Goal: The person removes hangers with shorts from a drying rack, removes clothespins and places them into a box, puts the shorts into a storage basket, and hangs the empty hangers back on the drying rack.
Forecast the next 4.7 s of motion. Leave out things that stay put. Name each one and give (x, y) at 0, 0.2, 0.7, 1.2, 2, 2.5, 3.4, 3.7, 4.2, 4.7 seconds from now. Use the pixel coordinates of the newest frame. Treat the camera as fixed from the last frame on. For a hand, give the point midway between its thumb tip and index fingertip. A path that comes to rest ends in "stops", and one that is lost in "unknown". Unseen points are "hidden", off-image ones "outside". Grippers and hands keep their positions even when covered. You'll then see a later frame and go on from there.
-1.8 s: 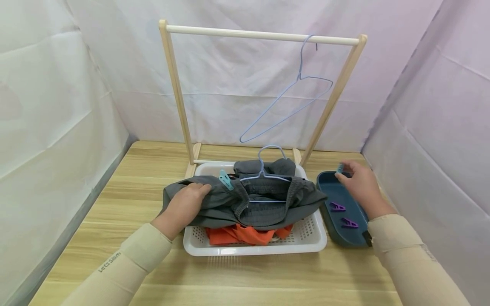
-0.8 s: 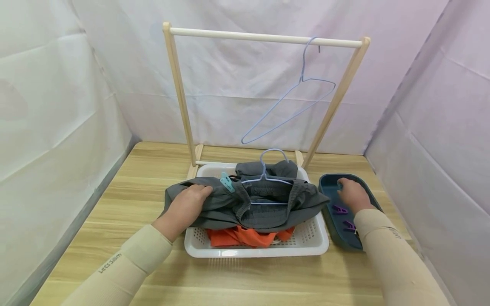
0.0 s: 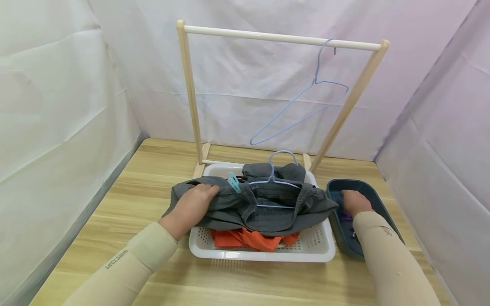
right hand: (346, 197) (345, 201) (341, 206) (339, 206) (343, 188) (352, 179) (344, 176) (326, 180) (285, 183) (255, 183)

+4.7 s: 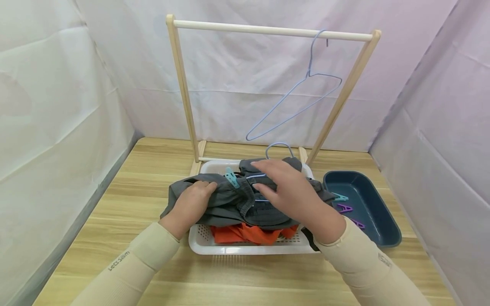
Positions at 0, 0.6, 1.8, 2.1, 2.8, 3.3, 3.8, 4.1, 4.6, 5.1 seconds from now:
dark gray shorts: (250, 200) (248, 205) (246, 208) (246, 208) (246, 208) (245, 209) (245, 209) (245, 207) stops
light blue wire hanger: (264, 174) (276, 174) (271, 175) (270, 174) (270, 174) (270, 175) (271, 175) (272, 175) (273, 173) (271, 164)
right hand: (253, 177) (233, 177) (223, 178) (223, 181) (223, 183) (223, 182) (223, 179) (224, 174) (227, 174) (237, 181)

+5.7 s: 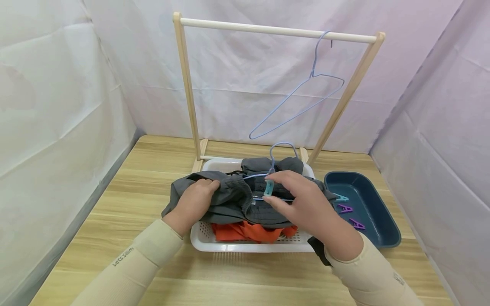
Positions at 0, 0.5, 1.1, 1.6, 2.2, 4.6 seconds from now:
teal clothespin: (269, 188) (303, 193) (335, 185) (347, 184) (352, 187) hidden
right hand: (267, 191) (301, 195) (334, 187) (344, 187) (351, 190) unknown

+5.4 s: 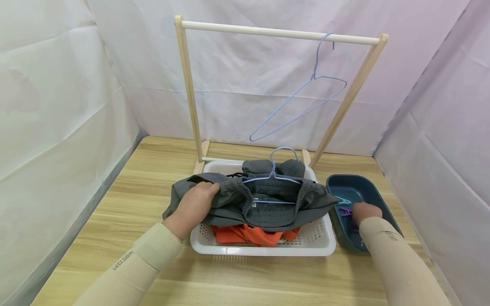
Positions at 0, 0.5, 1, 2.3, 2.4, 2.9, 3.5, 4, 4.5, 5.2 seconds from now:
left hand: (215, 192) (215, 192) (215, 192) (214, 193) (214, 193) (212, 193) (224, 189) (237, 187) (228, 187) (211, 182)

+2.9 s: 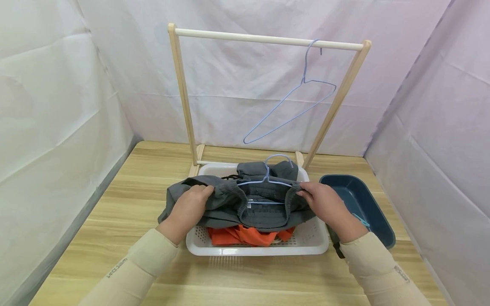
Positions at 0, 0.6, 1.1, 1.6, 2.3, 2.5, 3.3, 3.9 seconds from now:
dark gray shorts: (247, 203) (248, 203) (248, 204) (248, 204) (251, 202) (252, 202) (259, 198) hidden
light blue wire hanger: (266, 180) (267, 180) (266, 181) (268, 179) (274, 177) (276, 176) (291, 168) hidden
left hand: (207, 195) (219, 191) (231, 189) (223, 189) (206, 184) (204, 185) (199, 183) unknown
right hand: (298, 194) (298, 193) (298, 194) (300, 193) (310, 187) (312, 187) (334, 179) unknown

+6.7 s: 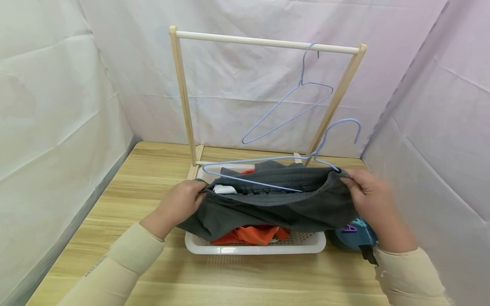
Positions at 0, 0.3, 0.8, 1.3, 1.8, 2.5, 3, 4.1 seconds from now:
dark gray shorts: (268, 205) (259, 203) (256, 205) (256, 206) (256, 206) (255, 205) stops
light blue wire hanger: (295, 166) (286, 167) (272, 172) (266, 175) (264, 175) (258, 174) (254, 172) (244, 171)
left hand: (204, 196) (194, 194) (187, 200) (190, 203) (188, 201) (200, 180) (201, 177) (188, 173)
right hand: (343, 178) (329, 180) (316, 181) (308, 182) (305, 181) (301, 177) (299, 176) (293, 178)

